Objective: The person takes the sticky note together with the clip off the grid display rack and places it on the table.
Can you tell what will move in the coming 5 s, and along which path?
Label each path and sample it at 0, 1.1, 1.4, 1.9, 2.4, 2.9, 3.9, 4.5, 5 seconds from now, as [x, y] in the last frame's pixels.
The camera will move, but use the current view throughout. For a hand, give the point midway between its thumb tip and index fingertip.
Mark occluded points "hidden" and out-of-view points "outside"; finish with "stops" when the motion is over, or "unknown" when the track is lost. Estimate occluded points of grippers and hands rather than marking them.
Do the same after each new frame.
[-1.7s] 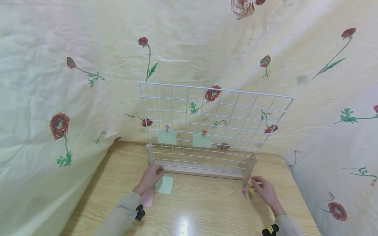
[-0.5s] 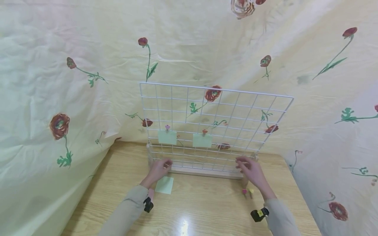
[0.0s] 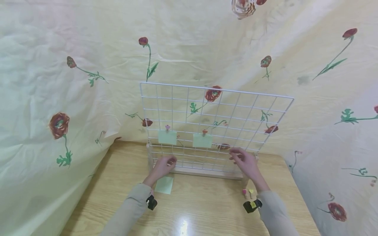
left hand: [182, 162] [190, 151] [194, 147] [200, 140] [201, 137] [200, 137] [200, 137] [199, 138] [198, 139]
right hand: [237, 153] [226, 141] [222, 139] [215, 134] [211, 132] [210, 132] [211, 134] [213, 135] [218, 136]

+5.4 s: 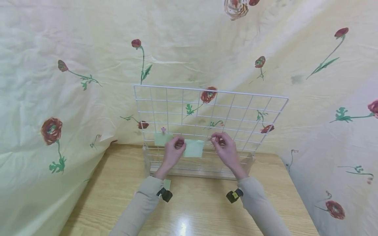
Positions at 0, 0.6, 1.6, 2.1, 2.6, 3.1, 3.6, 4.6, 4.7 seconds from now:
light green sticky note: [194, 148] [189, 151] [182, 159] [177, 161] [170, 162] [168, 163] [163, 165] [150, 171] [149, 172]
small orange-topped clip: [210, 139] [213, 145] [223, 161] [232, 163] [238, 165] [243, 168] [246, 171] [255, 180] [255, 182]
left hand: [192, 143] [187, 145] [181, 153] [177, 155] [170, 156] [167, 157] [163, 159] [149, 166] [147, 167]
right hand: [218, 139] [220, 146] [229, 159] [239, 162] [246, 165] [250, 167] [253, 171] [261, 178] [261, 179]

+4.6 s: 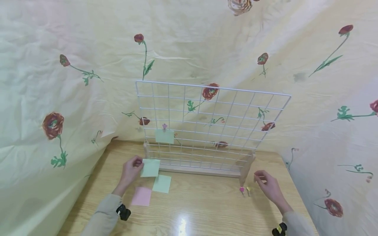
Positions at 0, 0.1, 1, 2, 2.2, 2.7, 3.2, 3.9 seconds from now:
light green sticky note: [151, 168] [149, 169] [136, 175] [127, 177] [127, 177] [133, 175] [138, 179] [138, 179]
small orange-topped clip: [255, 178] [255, 179] [258, 191] [254, 192] stops
left hand: [149, 163] [148, 164] [134, 170] [125, 172] [125, 171] [132, 171] stops
right hand: [261, 175] [262, 176] [266, 190] [261, 189] [259, 189] [258, 190] [261, 189] [263, 185]

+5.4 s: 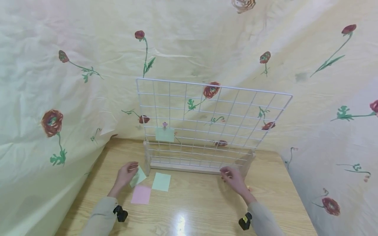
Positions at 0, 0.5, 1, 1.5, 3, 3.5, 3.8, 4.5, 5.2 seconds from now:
left hand: [143, 166] [146, 165] [150, 162] [150, 158] [160, 136] [161, 133] stops
right hand: [227, 173] [223, 162] [213, 154] [207, 147] [188, 135] [175, 131] [171, 127] stops

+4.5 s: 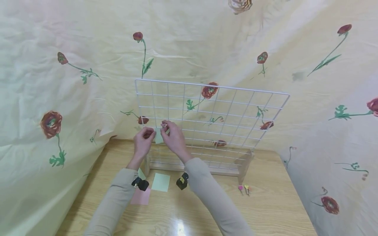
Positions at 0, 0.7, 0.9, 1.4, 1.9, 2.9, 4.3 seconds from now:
light green sticky note: [159, 136] [160, 135] [159, 135] [161, 136] [162, 143] [157, 155] [145, 165]
small pale pink-topped clip: [163, 126] [164, 126] [164, 126] [166, 127] [167, 129] [177, 135] [194, 145]
left hand: [161, 131] [160, 131] [160, 131] [160, 133] [161, 139] [155, 152] [143, 163]
right hand: [167, 126] [169, 128] [169, 128] [172, 127] [173, 127] [184, 134] [201, 145]

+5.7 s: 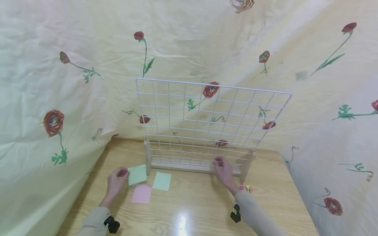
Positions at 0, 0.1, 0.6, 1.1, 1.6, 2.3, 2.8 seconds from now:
light green sticky note: [137, 174] [136, 175] [132, 177] [126, 179] [120, 182] [114, 187] [119, 187]
small pale pink-topped clip: [214, 163] [216, 163] [224, 171] [228, 175] [229, 181] [232, 184] [233, 184]
left hand: [134, 172] [133, 172] [128, 175] [122, 176] [116, 180] [109, 186] [115, 189]
right hand: [221, 160] [223, 162] [230, 168] [234, 174] [236, 180] [239, 182] [239, 182]

